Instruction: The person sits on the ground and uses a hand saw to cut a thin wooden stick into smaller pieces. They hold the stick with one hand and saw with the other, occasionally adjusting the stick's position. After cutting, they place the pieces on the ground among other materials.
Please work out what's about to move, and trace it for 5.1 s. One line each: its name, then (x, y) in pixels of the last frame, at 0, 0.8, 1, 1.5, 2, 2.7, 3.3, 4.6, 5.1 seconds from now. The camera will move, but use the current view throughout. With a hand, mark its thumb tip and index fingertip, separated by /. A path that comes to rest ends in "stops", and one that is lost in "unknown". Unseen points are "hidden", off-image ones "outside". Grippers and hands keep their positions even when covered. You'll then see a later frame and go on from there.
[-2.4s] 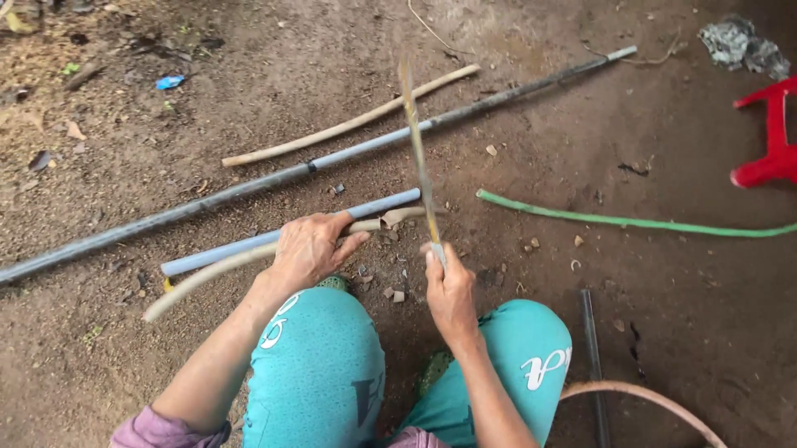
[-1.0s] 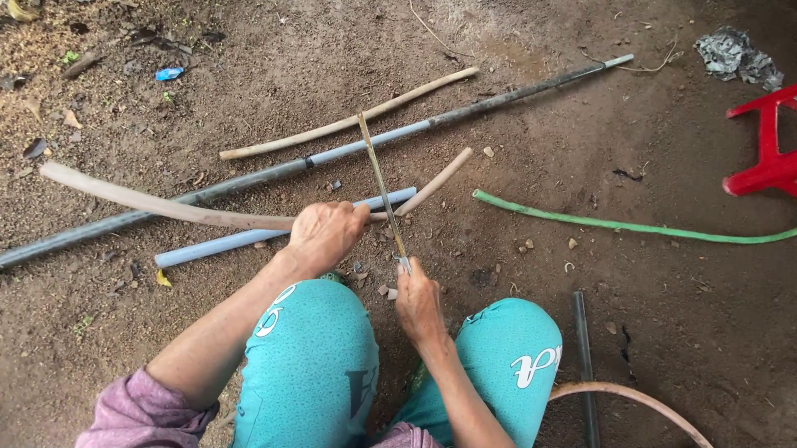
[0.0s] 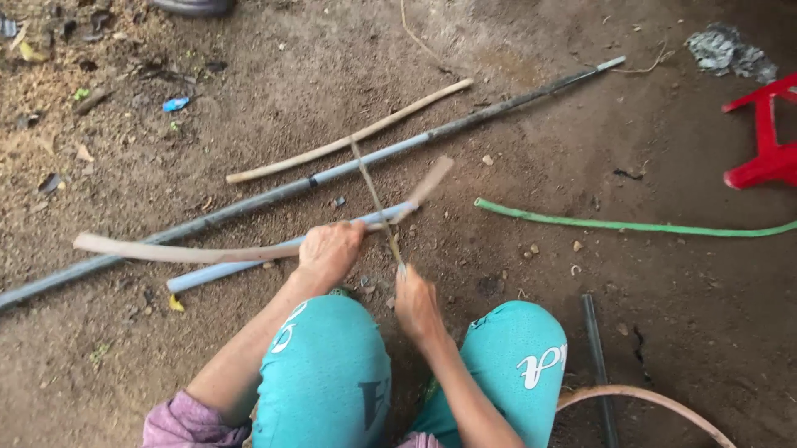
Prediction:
hacksaw blade: (376, 202) (375, 207) (382, 214) (378, 196) (382, 210) (414, 206) (448, 147) (385, 123) (402, 125)
long beige hose piece: (230, 255) (232, 256) (238, 254) (239, 252) (240, 252) (249, 251) (294, 223) (353, 239) (377, 259)
short beige hose piece: (426, 187) (415, 191) (429, 206) (418, 190) (428, 202) (382, 191) hidden hidden (237, 327)
left hand: (349, 237)/(353, 242) (351, 240)/(353, 246) (355, 243)/(358, 248) (353, 238)/(354, 244) (354, 238)/(357, 242) (359, 233)/(355, 237) (368, 255)/(352, 253) (351, 267)/(342, 252) (372, 288)/(363, 266)
right hand: (399, 271)/(394, 283) (398, 274)/(393, 287) (399, 275)/(396, 287) (396, 271)/(391, 279) (398, 271)/(392, 282) (416, 270)/(411, 278) (421, 252)/(412, 246) (401, 224)/(389, 218) (404, 226)/(392, 221)

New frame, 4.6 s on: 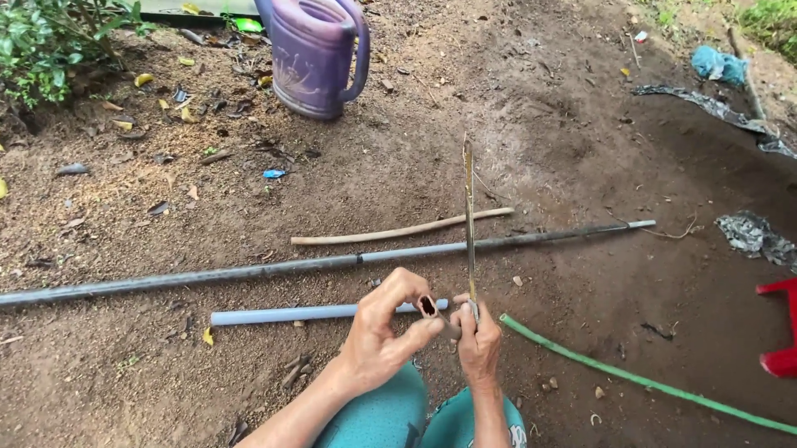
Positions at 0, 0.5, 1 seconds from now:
hacksaw blade: (470, 224) (484, 228) (445, 229)
long beige hose piece: (430, 307) (448, 328) (432, 320)
left hand: (440, 321)/(433, 308) (458, 339)/(452, 321) (407, 297)/(410, 287)

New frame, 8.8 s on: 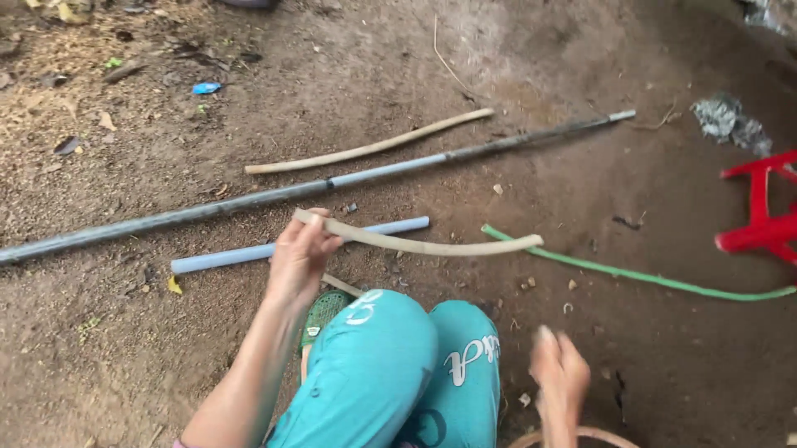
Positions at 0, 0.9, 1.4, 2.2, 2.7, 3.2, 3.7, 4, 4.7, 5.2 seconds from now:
long beige hose piece: (417, 246) (411, 243) (415, 242) (412, 240) (400, 242) (416, 226) (415, 232) (405, 214) (378, 272) (384, 280)
green hose: (635, 275) (635, 275) (635, 275) (635, 275) (635, 275) (635, 275) (635, 275) (635, 275) (661, 278) (672, 262)
left hand: (317, 219)/(319, 212) (294, 233)/(309, 230) (297, 241)/(301, 237) (363, 264)/(349, 260) (348, 275)/(337, 274) (357, 256)/(344, 260) (364, 255)/(342, 266) (354, 244)/(337, 253) (347, 283)/(346, 268) (373, 281)/(357, 278)
right hand: (537, 338)/(543, 339) (480, 216)/(466, 213) (505, 210)/(489, 215) (480, 202)/(468, 204) (480, 182)/(459, 197) (497, 167)/(483, 178) (512, 172)/(495, 182) (527, 171)/(495, 173) (492, 250)/(482, 260) (521, 269)/(514, 276)

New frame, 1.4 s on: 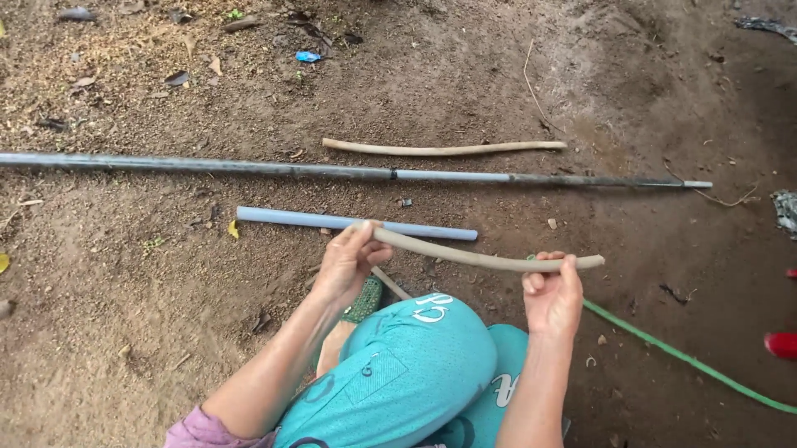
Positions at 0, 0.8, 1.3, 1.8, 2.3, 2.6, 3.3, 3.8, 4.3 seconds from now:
long beige hose piece: (479, 259) (475, 256) (463, 254) (480, 243) (479, 249) (472, 229) (427, 275) (431, 285) (452, 290)
green hose: (679, 356) (679, 356) (679, 356) (679, 356) (679, 356) (679, 356) (710, 376) (734, 364) (749, 379)
left hand: (372, 222)/(374, 220) (422, 263)/(409, 255) (403, 269)/(392, 265) (413, 254)/(398, 253) (422, 255)/(398, 258) (417, 242)/(398, 245) (397, 277)/(400, 262) (422, 282)/(408, 275) (442, 287)/(434, 277)
right hand: (576, 256)/(558, 256) (554, 240)/(540, 238) (561, 221)/(535, 229) (580, 212)/(563, 218) (593, 221)/(574, 225) (607, 225)/(573, 216) (532, 291)/(519, 297) (562, 318)/(554, 323) (567, 332)/(559, 337)

